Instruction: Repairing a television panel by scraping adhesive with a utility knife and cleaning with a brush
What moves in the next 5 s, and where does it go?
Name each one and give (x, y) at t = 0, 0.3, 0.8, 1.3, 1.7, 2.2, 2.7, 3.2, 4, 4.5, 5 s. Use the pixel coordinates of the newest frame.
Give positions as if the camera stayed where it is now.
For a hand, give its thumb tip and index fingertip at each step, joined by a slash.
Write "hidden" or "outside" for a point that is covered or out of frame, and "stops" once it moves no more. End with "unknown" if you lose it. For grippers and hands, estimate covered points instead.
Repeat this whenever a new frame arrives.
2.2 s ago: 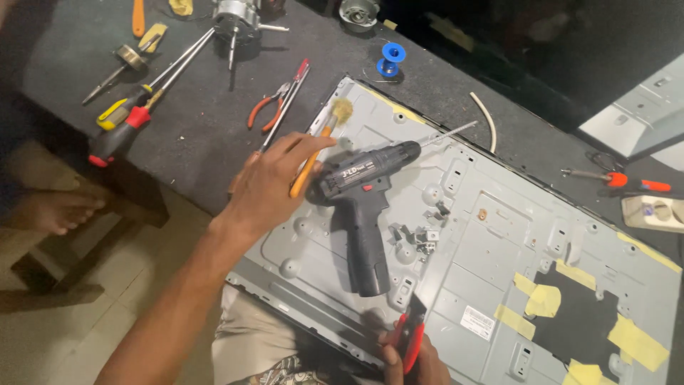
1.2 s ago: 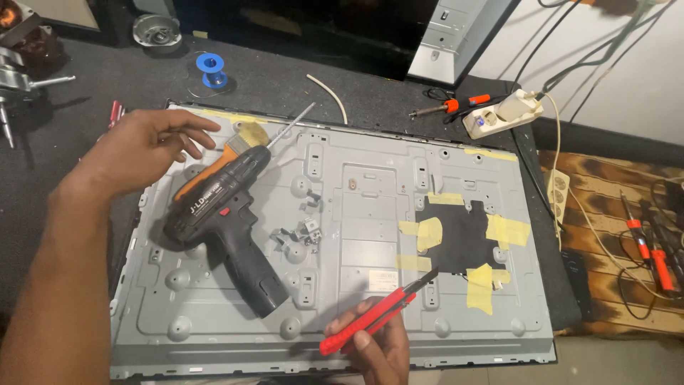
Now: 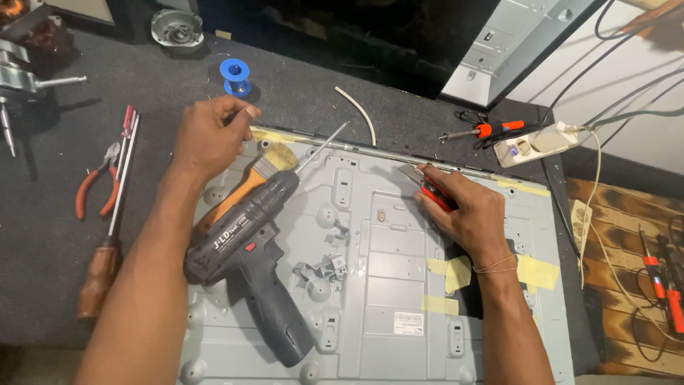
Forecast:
red utility knife: (438, 198) (437, 191) (432, 190) (417, 189) (409, 205) (417, 202) (419, 207) (418, 212) (418, 224) (418, 225) (417, 231)
left hand: (248, 111)/(255, 116) (252, 115)/(256, 118) (255, 118)/(258, 121) stops
right hand: (418, 194)/(420, 171) (418, 198)/(416, 177) (417, 203)/(404, 183) (407, 203)/(384, 182) (403, 220)/(377, 204) (409, 217)/(387, 200) (415, 222)/(386, 208) (421, 226)/(388, 212) (412, 242)/(383, 220) (412, 243)/(382, 221) (415, 254)/(382, 231)

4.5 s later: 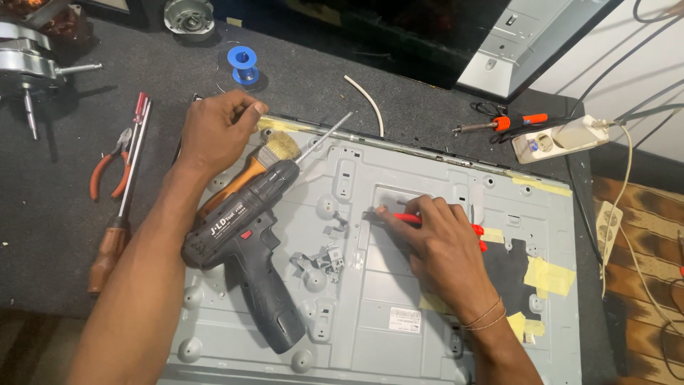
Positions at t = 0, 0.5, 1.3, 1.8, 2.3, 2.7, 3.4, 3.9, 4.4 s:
red utility knife: (419, 220) (418, 226) (419, 228) (419, 226) (417, 231) stops
right hand: (412, 238)/(381, 215) (415, 250)/(381, 225) (409, 247)/(381, 224) (407, 242)/(378, 210) (416, 252)/(373, 222) (424, 262)/(370, 233) (429, 264)/(371, 234) (421, 262)/(369, 238) (419, 254)/(370, 234)

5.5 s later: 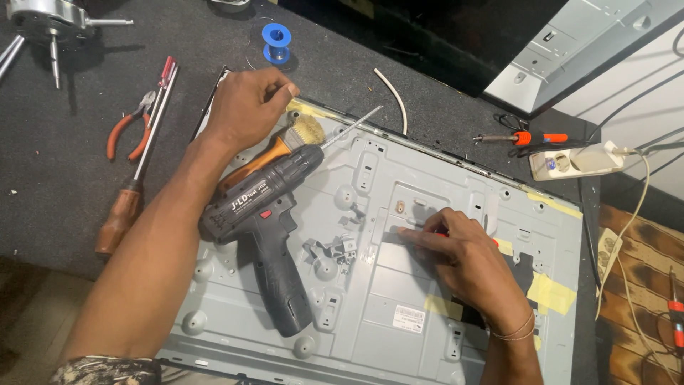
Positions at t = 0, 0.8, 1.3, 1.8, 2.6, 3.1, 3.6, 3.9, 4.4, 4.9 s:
red utility knife: (441, 234) (443, 228) (440, 229) (443, 231) (443, 231) (446, 228) (442, 232) (440, 236) (449, 227) (448, 208)
right hand: (447, 259)/(398, 235) (426, 239)/(412, 208) (437, 254)/(403, 223) (433, 251)/(403, 225) (432, 246)/(404, 221) (430, 244)/(407, 213) (432, 251)/(403, 221) (431, 257)/(400, 231) (427, 240)/(415, 207) (435, 217)/(427, 192)

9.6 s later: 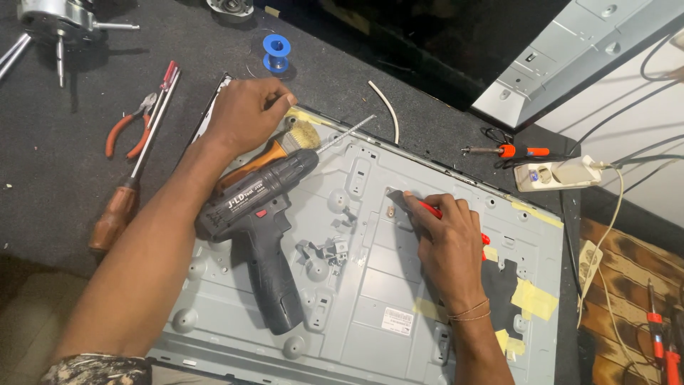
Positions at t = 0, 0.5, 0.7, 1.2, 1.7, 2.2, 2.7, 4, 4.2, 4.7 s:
red utility knife: (433, 212) (432, 212) (434, 214) (444, 222) (463, 223) (444, 222) (453, 217) (477, 225) stops
right hand: (422, 223)/(406, 202) (419, 220)/(406, 197) (419, 223)/(408, 200) (427, 223)/(423, 202) (454, 236)/(430, 213) (442, 237)/(413, 208) (445, 231)/(424, 200) (470, 206)/(474, 194) stops

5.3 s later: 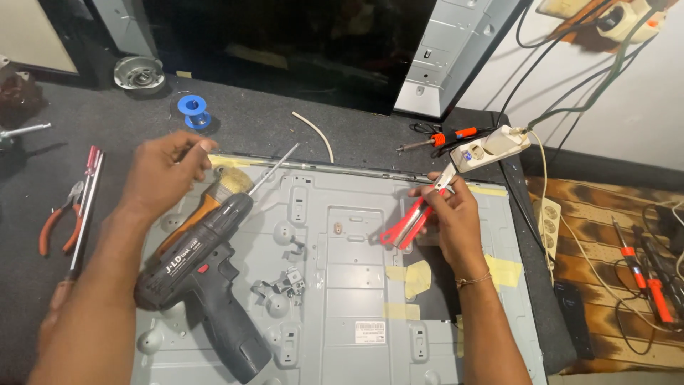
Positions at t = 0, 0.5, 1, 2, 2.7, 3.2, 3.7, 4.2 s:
red utility knife: (419, 211) (391, 201) (366, 184) (342, 205) (342, 209) stops
left hand: (204, 147)/(212, 146) (374, 251)/(386, 196) (363, 196)/(362, 187) (345, 210)/(342, 205) (348, 209)/(336, 209) (349, 211)/(337, 213) (345, 212)/(336, 213) (349, 217)/(338, 217)
right hand: (426, 192)/(431, 178) (398, 204)/(395, 187) (400, 204)/(396, 189) (419, 194)/(409, 186) stops

